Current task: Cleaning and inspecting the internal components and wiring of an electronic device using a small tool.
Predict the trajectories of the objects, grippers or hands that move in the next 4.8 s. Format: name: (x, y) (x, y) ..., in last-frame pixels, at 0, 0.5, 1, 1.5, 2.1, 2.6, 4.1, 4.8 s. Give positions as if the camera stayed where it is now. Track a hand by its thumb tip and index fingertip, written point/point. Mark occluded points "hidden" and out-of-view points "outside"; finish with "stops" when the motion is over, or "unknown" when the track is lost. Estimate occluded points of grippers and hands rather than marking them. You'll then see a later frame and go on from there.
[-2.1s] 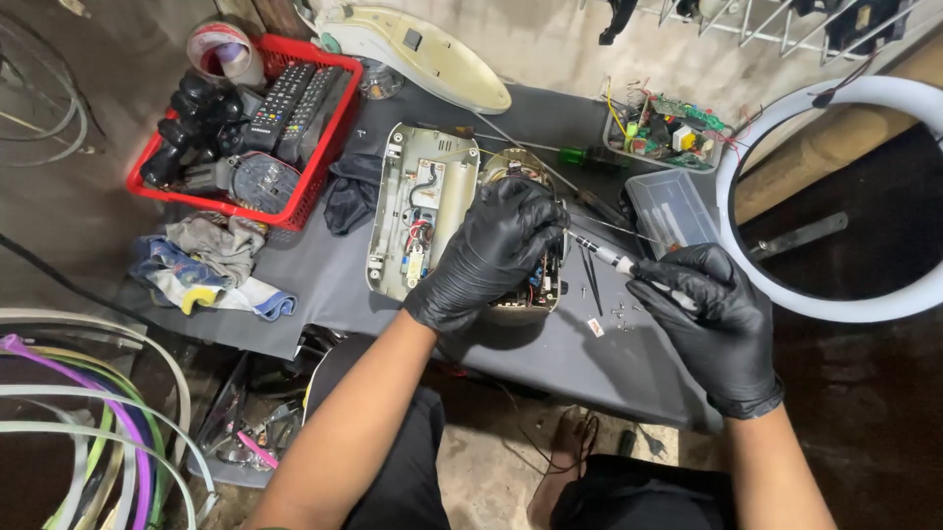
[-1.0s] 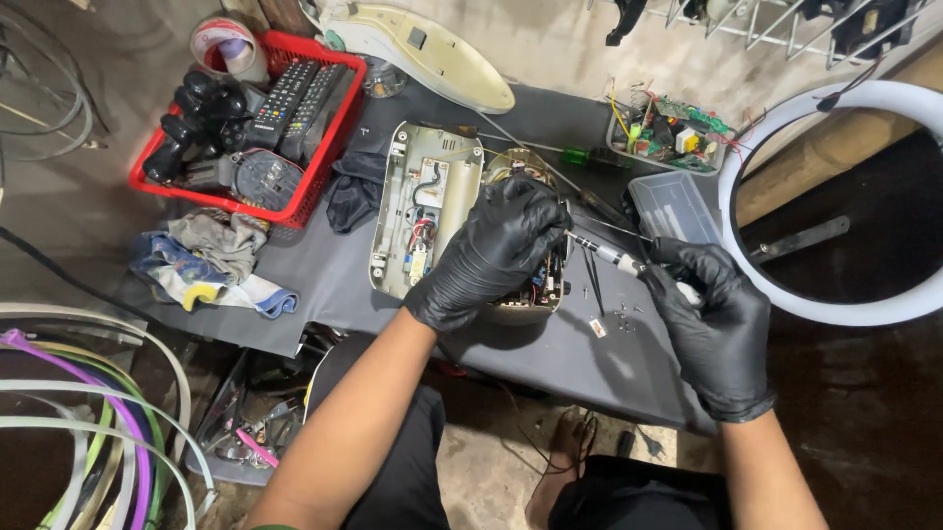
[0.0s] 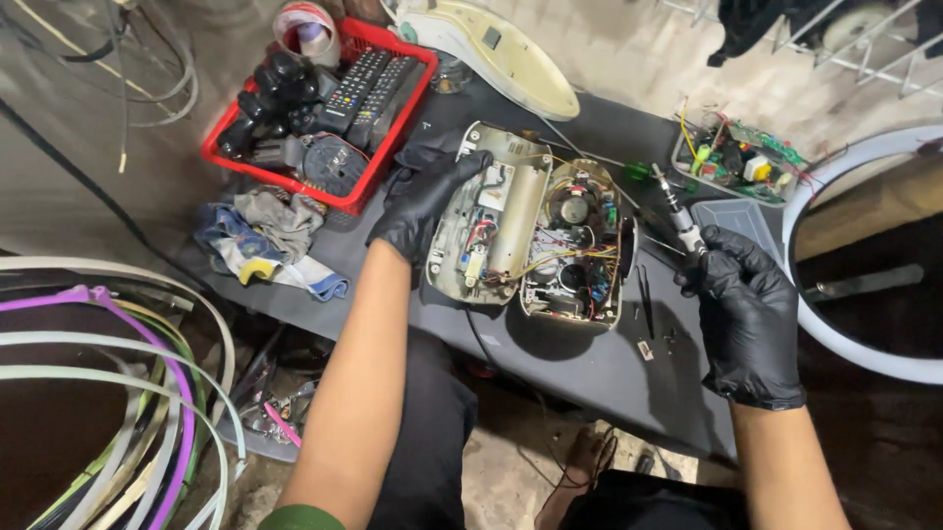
white and silver screwdriver: (685, 225) (659, 190) (659, 177) (637, 270) (556, 279) (548, 271) (543, 266) (547, 255)
open radio body with circuit board and speakers: (578, 244) (573, 243) (576, 251) (566, 264) (557, 265) (563, 263) (575, 269) (551, 282)
beige radio back cover: (489, 215) (494, 229) (487, 223) (461, 227) (450, 248) stops
left hand: (483, 155)/(486, 148) (592, 158)/(567, 153) (552, 155)/(557, 162) (546, 170)/(542, 178) (522, 182)/(520, 197) (541, 195)/(539, 201) (560, 178)/(557, 190) (551, 203)/(555, 205)
right hand: (710, 257)/(708, 236) (671, 208)/(670, 195) (675, 207)/(680, 185) (660, 293)/(673, 275) (571, 323)/(570, 292) (547, 310)/(546, 292) (544, 300)/(546, 274) (547, 270)/(539, 276)

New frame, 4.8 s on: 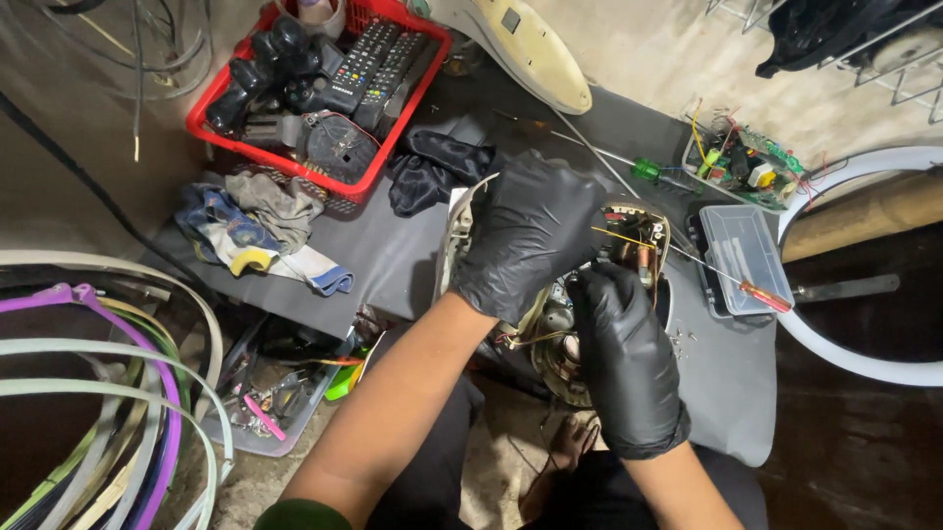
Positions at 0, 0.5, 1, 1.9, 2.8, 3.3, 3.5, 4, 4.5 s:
left hand: (586, 215)/(590, 217) (614, 216)/(580, 212) (596, 226)/(572, 217) (601, 226)/(578, 215) (593, 235)/(577, 217) (595, 230)/(583, 222) (589, 228)/(580, 220) (588, 226)/(574, 219) (605, 226)/(581, 218)
right hand: (587, 288)/(571, 290) (621, 265)/(614, 286) (589, 298)/(598, 265) (614, 277)/(585, 248) (611, 275)/(617, 251) (586, 269)/(609, 267) (599, 282)/(626, 274) (588, 281)/(605, 267) (596, 292)/(610, 259)

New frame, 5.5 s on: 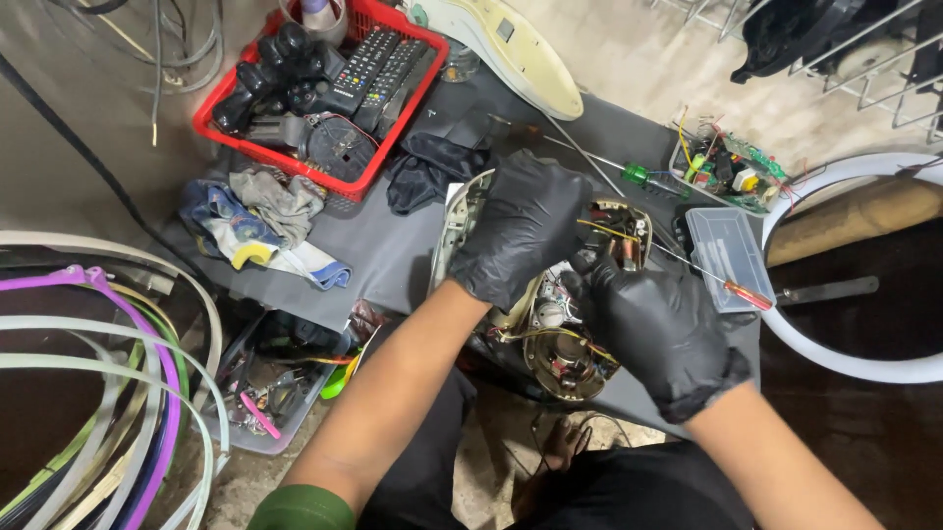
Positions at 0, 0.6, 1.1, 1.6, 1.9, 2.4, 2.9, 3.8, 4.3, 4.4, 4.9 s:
left hand: (588, 231)/(571, 213) (581, 219)/(565, 210) (598, 220)/(572, 212) (602, 218)/(578, 208) (593, 229)/(578, 211) (586, 225)/(573, 215) (603, 211)/(574, 206) (591, 215)/(569, 209) (588, 216)/(571, 208) (582, 214)/(566, 209) (582, 210)/(563, 206)
right hand: (580, 291)/(595, 259) (571, 273)/(594, 250) (581, 253)/(605, 230) (570, 284)/(599, 237) (583, 276)/(606, 260) (574, 261)/(594, 248) (591, 279)/(603, 205) (570, 237)/(589, 209) (579, 256)/(602, 227) (573, 261)/(594, 235) (577, 267)/(599, 249)

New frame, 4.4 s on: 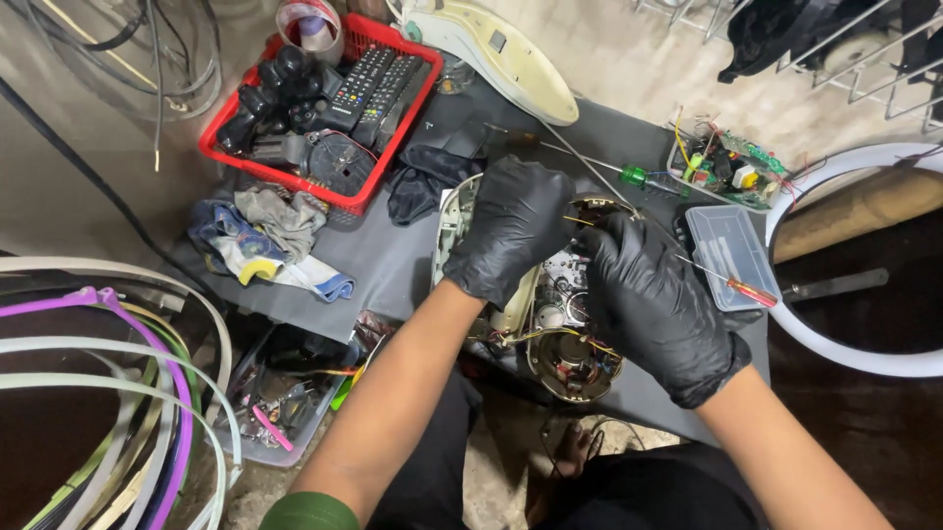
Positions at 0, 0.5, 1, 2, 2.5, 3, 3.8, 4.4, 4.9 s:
left hand: (574, 217)/(558, 212) (573, 212)/(555, 209) (585, 199)/(568, 209) (569, 219)/(555, 210) (576, 220)/(556, 211) (577, 221)/(560, 211) (569, 217)/(557, 210) stops
right hand: (566, 262)/(585, 237) (570, 268)/(591, 250) (574, 260)/(588, 240) (569, 243)/(590, 230) (565, 270)/(586, 261) (563, 247)/(575, 263) (576, 266)/(593, 252) (556, 277)/(573, 250) (546, 268)/(570, 251)

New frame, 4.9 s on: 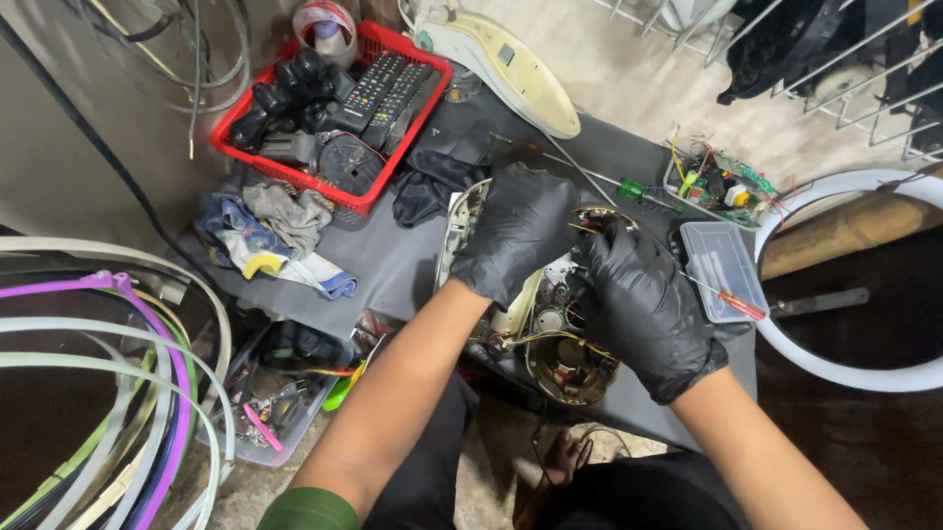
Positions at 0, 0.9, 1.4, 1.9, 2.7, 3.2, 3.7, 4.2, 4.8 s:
right hand: (552, 271)/(576, 256) (556, 266)/(578, 243) (558, 249)/(578, 239) (587, 272)/(604, 269) (569, 248)/(575, 239) (580, 267)/(597, 239) (570, 274)/(589, 255) (573, 265)/(576, 265) (566, 268)/(576, 229)

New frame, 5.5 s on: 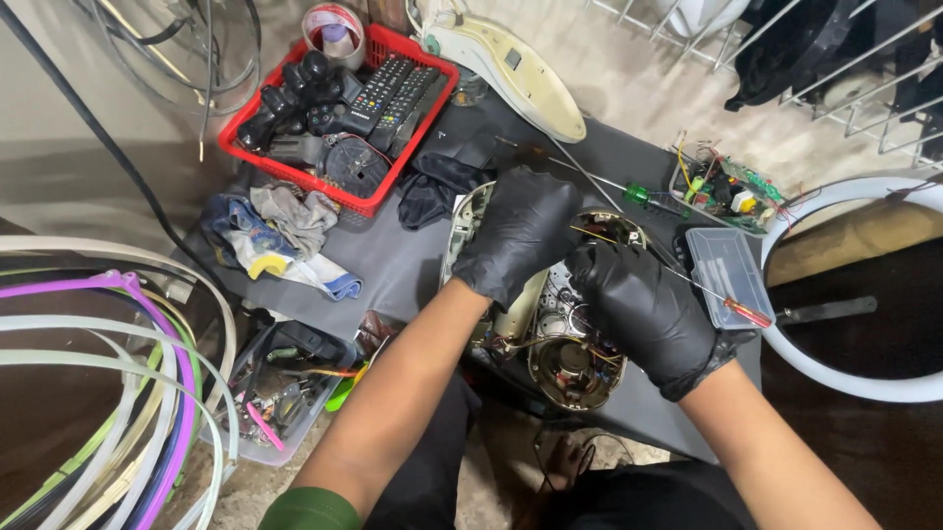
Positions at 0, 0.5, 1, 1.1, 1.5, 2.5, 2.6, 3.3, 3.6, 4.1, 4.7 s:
right hand: (570, 285)/(574, 266) (580, 298)/(594, 239) (581, 300)/(594, 251) (578, 299)/(592, 253) (583, 293)/(596, 254) (568, 293)/(578, 275) (571, 293)/(581, 278) (571, 273)/(569, 235) (568, 272)/(567, 240) (576, 274)/(580, 250) (723, 260)/(718, 250)

